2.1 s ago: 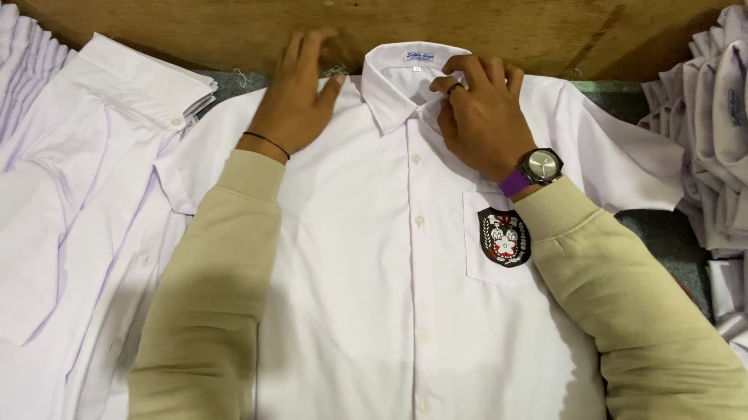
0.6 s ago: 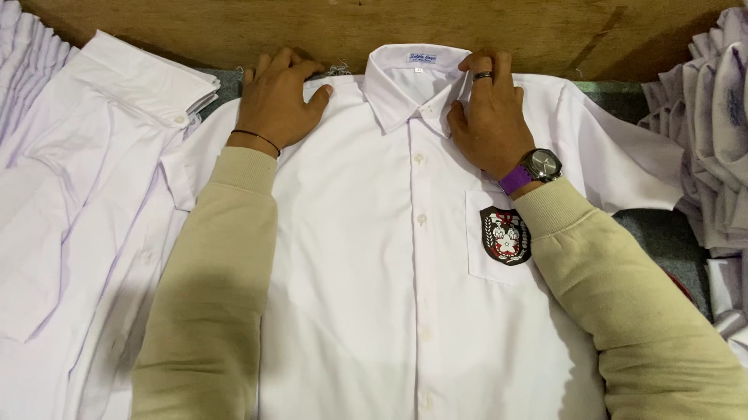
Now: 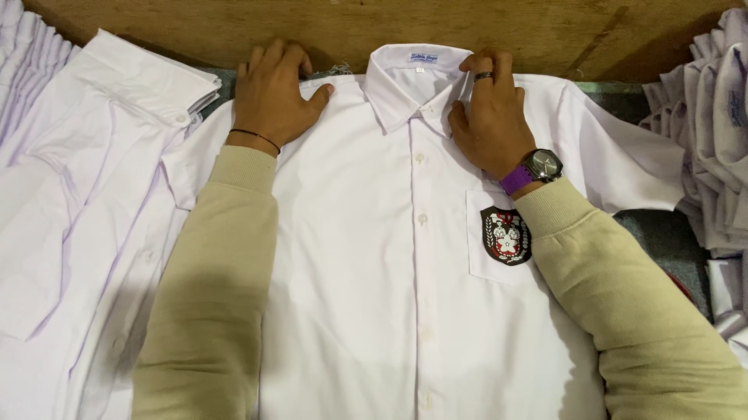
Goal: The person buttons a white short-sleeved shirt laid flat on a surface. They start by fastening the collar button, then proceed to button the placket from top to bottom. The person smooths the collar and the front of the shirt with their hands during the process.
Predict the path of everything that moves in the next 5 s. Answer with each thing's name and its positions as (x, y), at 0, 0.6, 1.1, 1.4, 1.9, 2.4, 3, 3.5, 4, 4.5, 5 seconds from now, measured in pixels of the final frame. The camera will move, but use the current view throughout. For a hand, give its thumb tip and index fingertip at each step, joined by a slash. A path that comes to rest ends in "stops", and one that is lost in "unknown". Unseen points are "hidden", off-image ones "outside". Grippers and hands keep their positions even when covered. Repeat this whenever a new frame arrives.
white short-sleeved shirt with crest and flag patch: (421, 268) (421, 268) (421, 268) (420, 269) (421, 268) (421, 267) (423, 265) (423, 263) (420, 270) (427, 310) (421, 367)
left hand: (329, 89)/(305, 81) (341, 91)/(338, 72) (348, 92)/(341, 72) (345, 91)/(335, 73) (349, 92)/(342, 78) (318, 73)/(321, 72) (337, 73)/(315, 81) (410, 142)/(411, 137) (406, 298)/(412, 237) outside/(396, 374) outside
right hand: (463, 109)/(462, 71) (462, 110)/(461, 71) (462, 109)/(461, 71) (462, 109)/(461, 71) (462, 110)/(461, 71) (495, 95)/(508, 78) (512, 78)/(528, 71) (489, 102)/(491, 90) (428, 281)/(438, 224) (438, 355)/(435, 328) outside

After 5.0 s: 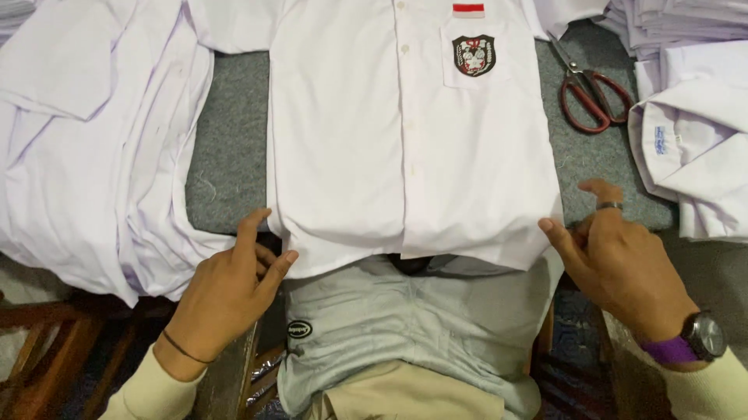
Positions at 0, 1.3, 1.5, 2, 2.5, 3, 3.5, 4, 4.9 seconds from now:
white short-sleeved shirt with crest and flag patch: (407, 99) (407, 112) (407, 113) (407, 114) (408, 111) (405, 112) (398, 96) (391, 81) (402, 94)
left hand: (295, 261)/(270, 211) (279, 263)/(256, 243) (271, 267)/(239, 244) (291, 237)/(276, 250) (262, 244)/(259, 258) (271, 264)/(255, 249) (273, 259)/(252, 239) (268, 250)/(270, 242) (295, 277)/(307, 271)
right hand: (544, 238)/(585, 209) (555, 253)/(574, 222) (562, 249)/(581, 219) (557, 249)/(576, 221) (560, 250)/(579, 221) (554, 251)/(573, 223) (375, 105)/(357, 99) (270, 124)/(268, 132) (247, 123)/(270, 122)

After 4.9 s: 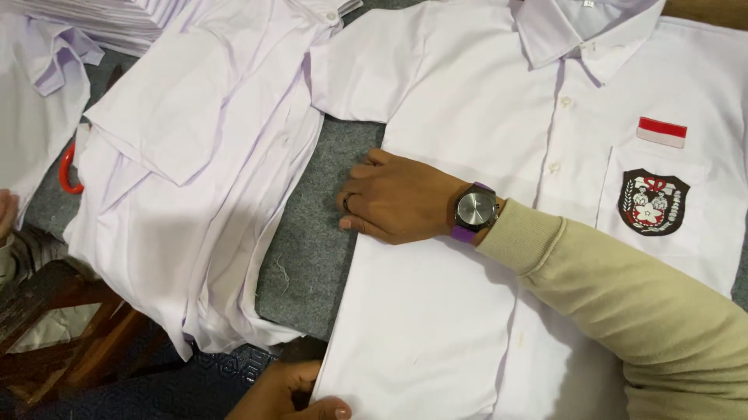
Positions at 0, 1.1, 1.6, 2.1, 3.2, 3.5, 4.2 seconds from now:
white short-sleeved shirt with crest and flag patch: (540, 233) (542, 220) (549, 189) (546, 188) (552, 228) (557, 230) (559, 230)
left hand: (349, 410)/(362, 391) (360, 1)/(351, 9) (352, 12)/outside (431, 58)/(405, 12) (530, 243)/(558, 225) (541, 259)/(545, 240) (552, 251)/(549, 245)
right hand: (343, 224)/(367, 214) (415, 136)/(417, 83) (427, 87)/(446, 40) (425, 97)/(451, 32) (553, 238)/(568, 247) (561, 243)/(567, 252) (586, 250)/(570, 265)

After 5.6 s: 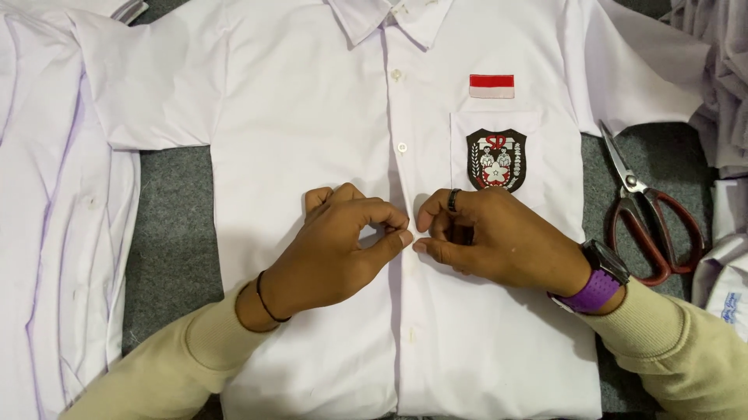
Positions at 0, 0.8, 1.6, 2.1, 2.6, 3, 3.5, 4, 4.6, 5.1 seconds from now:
left hand: (403, 233)/(400, 248) (398, 235)/(401, 245) (395, 249)/(411, 227) (400, 242)/(398, 234) (399, 246)/(402, 239) (399, 241)/(396, 238) (401, 237)/(406, 230) (403, 238)/(403, 233) (405, 238)/(402, 237) (403, 239)/(401, 229)
right hand: (425, 248)/(427, 237) (426, 245)/(427, 239) (431, 238)/(444, 242) (431, 236)/(436, 242) (419, 230)/(428, 236) (425, 232)/(438, 236) (431, 232)/(432, 239) (430, 228)/(422, 235) (429, 231)/(431, 235) (431, 229)/(445, 231)

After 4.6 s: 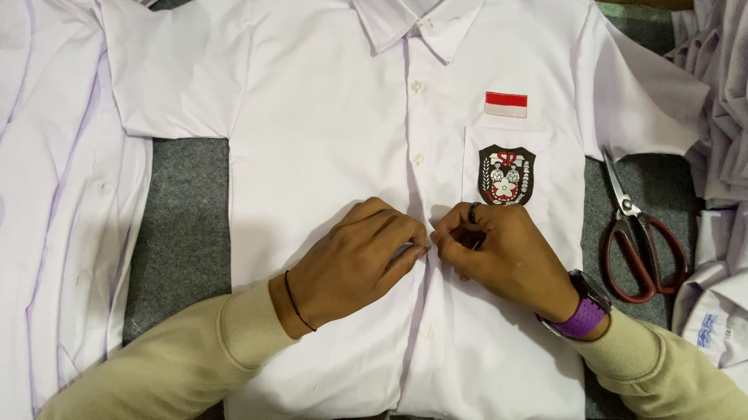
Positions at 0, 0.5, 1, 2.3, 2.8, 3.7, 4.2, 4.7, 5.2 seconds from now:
right hand: (440, 240)/(441, 244) (441, 237)/(454, 240) (444, 241)/(434, 242) (430, 251)/(431, 237) (431, 248)/(427, 237) (431, 243)/(432, 242) (433, 244)/(438, 242) (439, 245)/(432, 241) (433, 253)/(427, 241)

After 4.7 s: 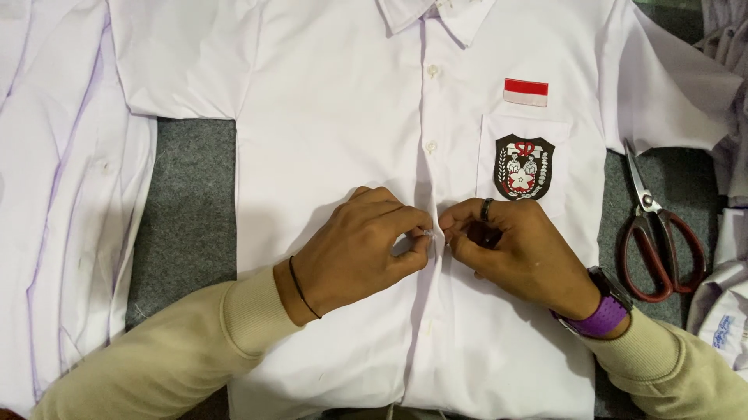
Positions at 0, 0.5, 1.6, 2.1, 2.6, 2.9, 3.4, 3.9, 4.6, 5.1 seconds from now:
left hand: (425, 237)/(425, 234) (426, 231)/(426, 235) (423, 229)/(431, 208) (429, 240)/(439, 207) (418, 238)/(434, 208) (431, 233)/(433, 208) (425, 230)/(431, 206) (422, 232)/(431, 216) (430, 239)/(438, 222) (422, 238)/(427, 232)
right hand: (452, 236)/(444, 232) (446, 245)/(440, 232) (444, 239)/(438, 232) (446, 235)/(434, 233) (439, 251)/(441, 238) (436, 250)/(439, 232) (436, 251)/(439, 236) (441, 239)/(436, 235) (447, 239)/(439, 234) (434, 247)/(439, 229)

